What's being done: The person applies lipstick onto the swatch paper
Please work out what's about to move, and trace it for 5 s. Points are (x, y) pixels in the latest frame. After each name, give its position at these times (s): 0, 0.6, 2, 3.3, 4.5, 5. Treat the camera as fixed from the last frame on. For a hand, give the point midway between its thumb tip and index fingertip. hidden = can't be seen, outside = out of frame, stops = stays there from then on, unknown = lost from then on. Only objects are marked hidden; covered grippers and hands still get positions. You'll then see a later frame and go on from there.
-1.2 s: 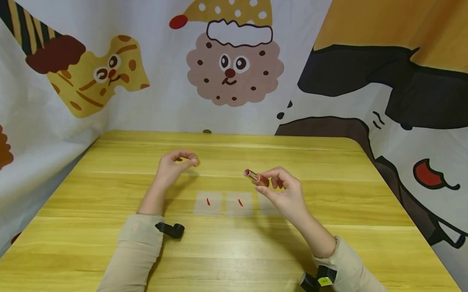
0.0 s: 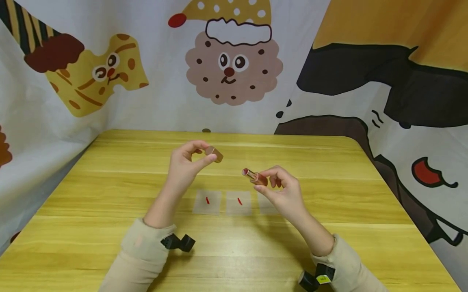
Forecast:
rose-gold lipstick tube with red tip: (257, 178) (256, 178) (256, 180) (258, 182) (262, 181) (270, 180)
rose-gold lipstick cap: (214, 154) (224, 160) (239, 170) (245, 174) (250, 174) (262, 175)
left hand: (214, 152) (223, 158) (239, 168) (244, 173) (250, 175) (262, 175)
right hand: (259, 183) (259, 183) (257, 185) (257, 185) (260, 183) (269, 182)

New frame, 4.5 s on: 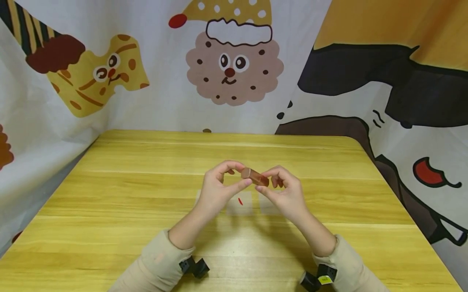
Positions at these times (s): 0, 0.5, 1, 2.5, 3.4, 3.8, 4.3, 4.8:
rose-gold lipstick tube with red tip: (263, 181) (270, 180) (283, 183) (296, 191) (294, 196) (295, 198) stops
rose-gold lipstick cap: (251, 174) (262, 175) (277, 177) (297, 184) (296, 188) (298, 189) stops
left hand: (250, 175) (262, 175) (278, 178) (300, 184) (299, 187) stops
right hand: (261, 183) (270, 183) (283, 186) (297, 195) (296, 199) stops

